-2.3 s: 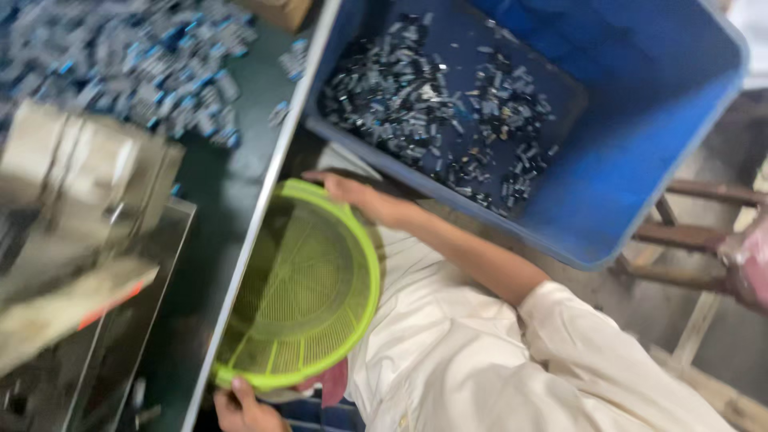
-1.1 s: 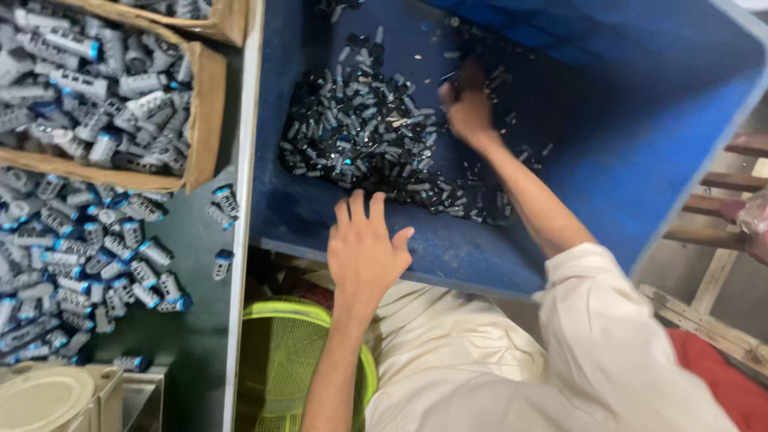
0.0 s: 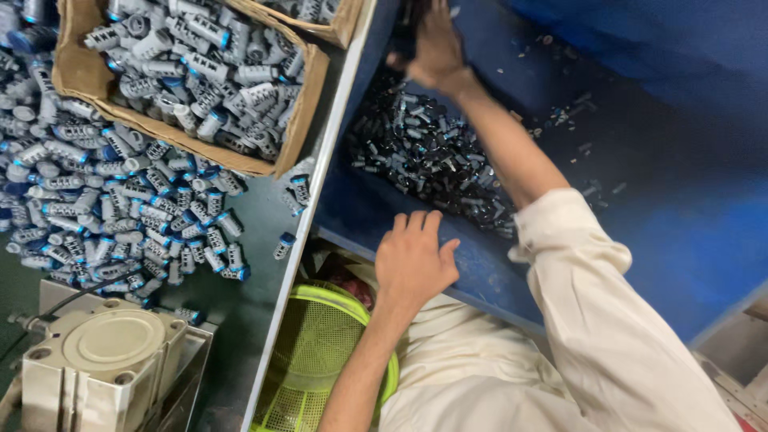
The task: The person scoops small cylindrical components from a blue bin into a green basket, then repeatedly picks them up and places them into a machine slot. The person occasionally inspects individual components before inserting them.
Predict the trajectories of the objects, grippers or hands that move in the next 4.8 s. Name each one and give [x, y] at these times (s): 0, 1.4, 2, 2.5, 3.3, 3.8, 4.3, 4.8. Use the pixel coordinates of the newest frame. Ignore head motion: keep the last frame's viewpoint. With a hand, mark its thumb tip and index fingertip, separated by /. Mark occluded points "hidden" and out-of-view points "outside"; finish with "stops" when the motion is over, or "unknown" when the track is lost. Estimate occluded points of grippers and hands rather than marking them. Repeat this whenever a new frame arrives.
large blue plastic bin: [540, 150] [538, 168] [544, 173] [556, 158] stops
double handful of grey lock cylinders with keys: hidden hidden hidden hidden [423, 160] [415, 151] [443, 162] [538, 137]
left hand: [454, 246]/[437, 216] [449, 247]/[437, 224] [450, 242]/[439, 222] [421, 178]/[416, 128] [402, 195]/[408, 111] [407, 188]/[408, 109] [432, 201]/[443, 133] [512, 184]/[527, 93]
right hand: [366, 64]/outside [457, 215]/[464, 169] [524, 199]/[570, 171] [537, 212]/[579, 223] [457, 133]/[484, 145] [426, 130]/[447, 132] [449, 137]/[435, 141] [550, 129]/[519, 118]

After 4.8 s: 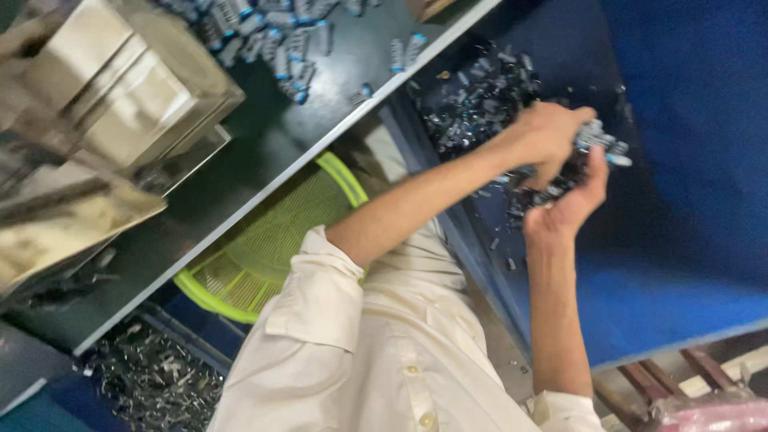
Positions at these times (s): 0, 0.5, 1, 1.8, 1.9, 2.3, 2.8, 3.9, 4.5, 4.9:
double handful of grey lock cylinders with keys: [574, 156] [430, 235] [286, 240] [270, 220] [270, 220] [270, 220] [270, 220] [270, 220] hidden hidden
double handful of grey lock cylinders with keys: hidden hidden hidden [515, 132] [515, 132] [514, 106] [503, 106] [336, 253] [311, 213] [311, 213]
small bunch of grey lock cylinders with keys: hidden hidden hidden hidden hidden hidden hidden hidden [540, 89] [519, 91]
left hand: [528, 183]/[585, 116] [399, 271]/[437, 207] [287, 287]/[250, 228] [499, 98]/[537, 56] [505, 78]/[534, 39] [474, 100]/[522, 29] [475, 124]/[528, 67] [334, 289]/[324, 228] [321, 251]/[329, 232] [338, 268]/[348, 243]
right hand: [599, 149]/[578, 127] [441, 277]/[440, 218] [301, 298]/[288, 248] [507, 204]/[579, 183] [513, 201]/[582, 183] [505, 146]/[591, 106] [475, 129]/[545, 67] [353, 277]/[353, 210] [520, 100]/[566, 63] [505, 88]/[509, 60]

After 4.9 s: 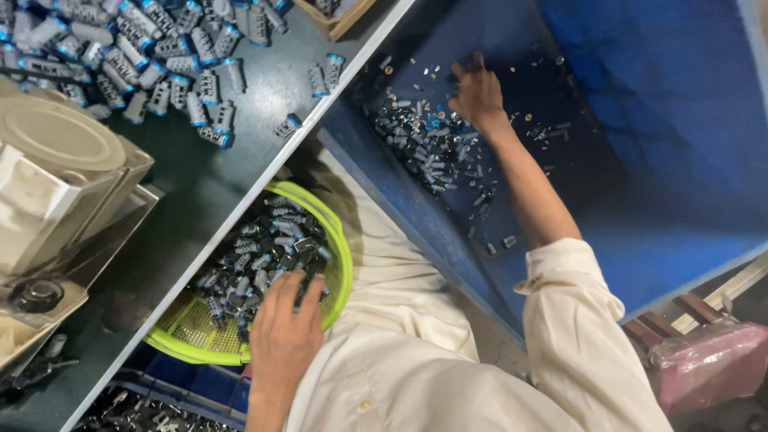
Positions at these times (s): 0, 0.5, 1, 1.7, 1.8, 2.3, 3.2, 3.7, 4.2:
small bunch of grey lock cylinders with keys: [462, 82] [439, 196] hidden hidden hidden hidden hidden hidden hidden
small bunch of grey lock cylinders with keys: hidden hidden hidden hidden hidden hidden hidden [458, 155] [309, 270]
left hand: [311, 303]/[315, 277] [311, 296]/[286, 268] [303, 298]/[249, 270] [303, 290]/[240, 281] [301, 291]/[236, 290] [298, 293]/[247, 287] [327, 290]/[280, 262] [308, 287]/[276, 264] [325, 291]/[254, 271]
right hand: [448, 81]/[445, 52] [412, 198]/[415, 178] [400, 107]/[402, 88] [412, 196]/[416, 180] [398, 184]/[397, 168] [433, 188]/[416, 166] [431, 178]/[438, 157] [457, 159]/[454, 139] [445, 211]/[449, 193]

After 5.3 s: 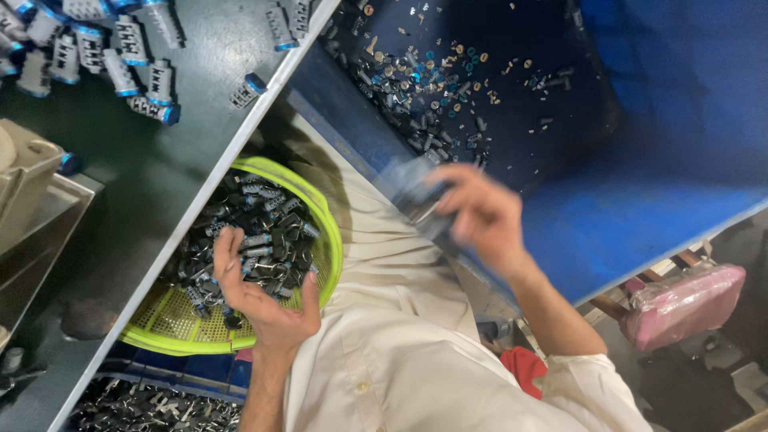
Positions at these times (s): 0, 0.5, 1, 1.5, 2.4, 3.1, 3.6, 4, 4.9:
small bunch of grey lock cylinders with keys: hidden [428, 135] [440, 164] [473, 144] [282, 247] hidden hidden hidden hidden
small bunch of grey lock cylinders with keys: hidden hidden hidden hidden [458, 175] [453, 177] [469, 176] [256, 286] hidden
left hand: [307, 272]/[232, 259] [298, 266]/[220, 252] [305, 264]/[239, 243] [303, 264]/[239, 243] [287, 272]/[232, 261] [295, 269]/[243, 256] [295, 270]/[246, 251] [288, 303]/[214, 297] [290, 282]/[247, 257]
right hand: [461, 199]/[459, 188] [438, 174]/[418, 134] [432, 172]/[430, 156] [462, 174]/[473, 154] [461, 179]/[462, 164] [443, 185]/[449, 164] [465, 176]/[462, 155] [425, 235]/[422, 215] [385, 109]/[388, 82]

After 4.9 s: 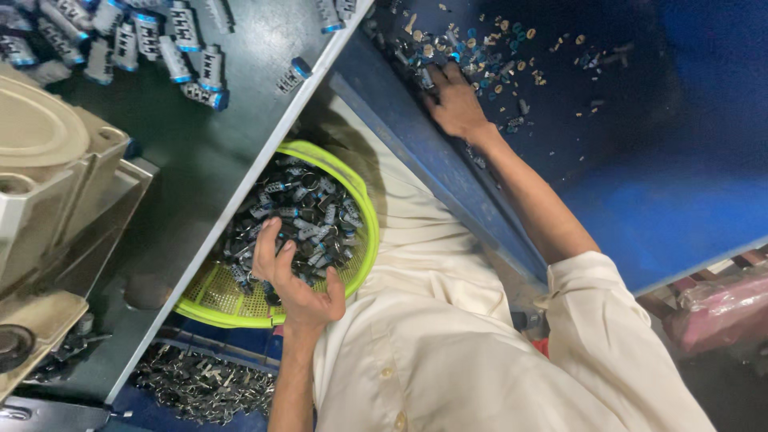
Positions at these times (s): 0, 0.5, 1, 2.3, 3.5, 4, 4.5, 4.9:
small bunch of grey lock cylinders with keys: [428, 82] [441, 109] [460, 130] hidden hidden hidden hidden hidden
small bunch of grey lock cylinders with keys: hidden hidden hidden hidden [450, 105] [423, 64] [441, 68] hidden
left hand: [329, 264]/[289, 239] [334, 263]/[307, 231] [344, 257]/[322, 224] [319, 283]/[265, 272] [330, 276]/[286, 260] [326, 275]/[281, 259] [329, 267]/[286, 250] [326, 261]/[279, 250]
right hand: [423, 90]/[427, 61] [440, 120]/[440, 103] [457, 142]/[451, 122] [440, 107]/[427, 90] [440, 115]/[438, 104] [410, 67]/[420, 43] [446, 46]/[436, 56] unknown

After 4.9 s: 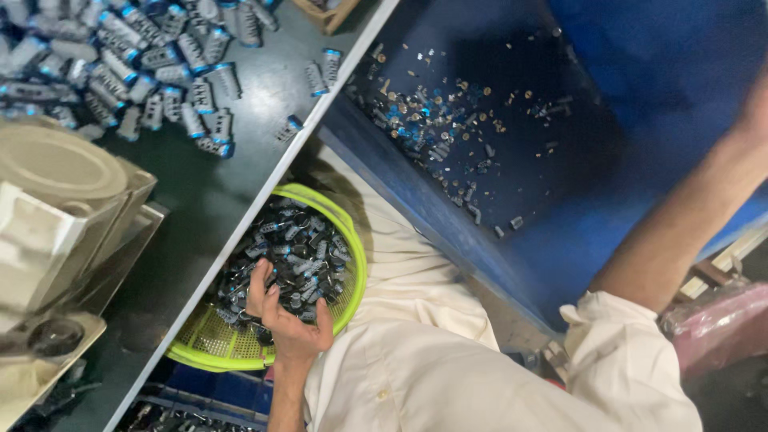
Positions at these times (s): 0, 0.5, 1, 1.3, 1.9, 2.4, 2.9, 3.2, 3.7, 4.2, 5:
small bunch of grey lock cylinders with keys: hidden [375, 82] [431, 71] [319, 271] hidden hidden hidden hidden hidden hidden hidden
black-headed keys: hidden hidden hidden hidden hidden [376, 105] [407, 195] [316, 334] hidden hidden hidden
left hand: [317, 295]/[274, 283] [314, 301]/[270, 290] [322, 299]/[282, 281] [318, 299]/[242, 296] [319, 302]/[261, 297] [316, 301]/[267, 288] [322, 289]/[338, 254] [304, 320]/[321, 308] [222, 418]/[203, 414] [228, 367]/[196, 374] [275, 355]/[247, 359]

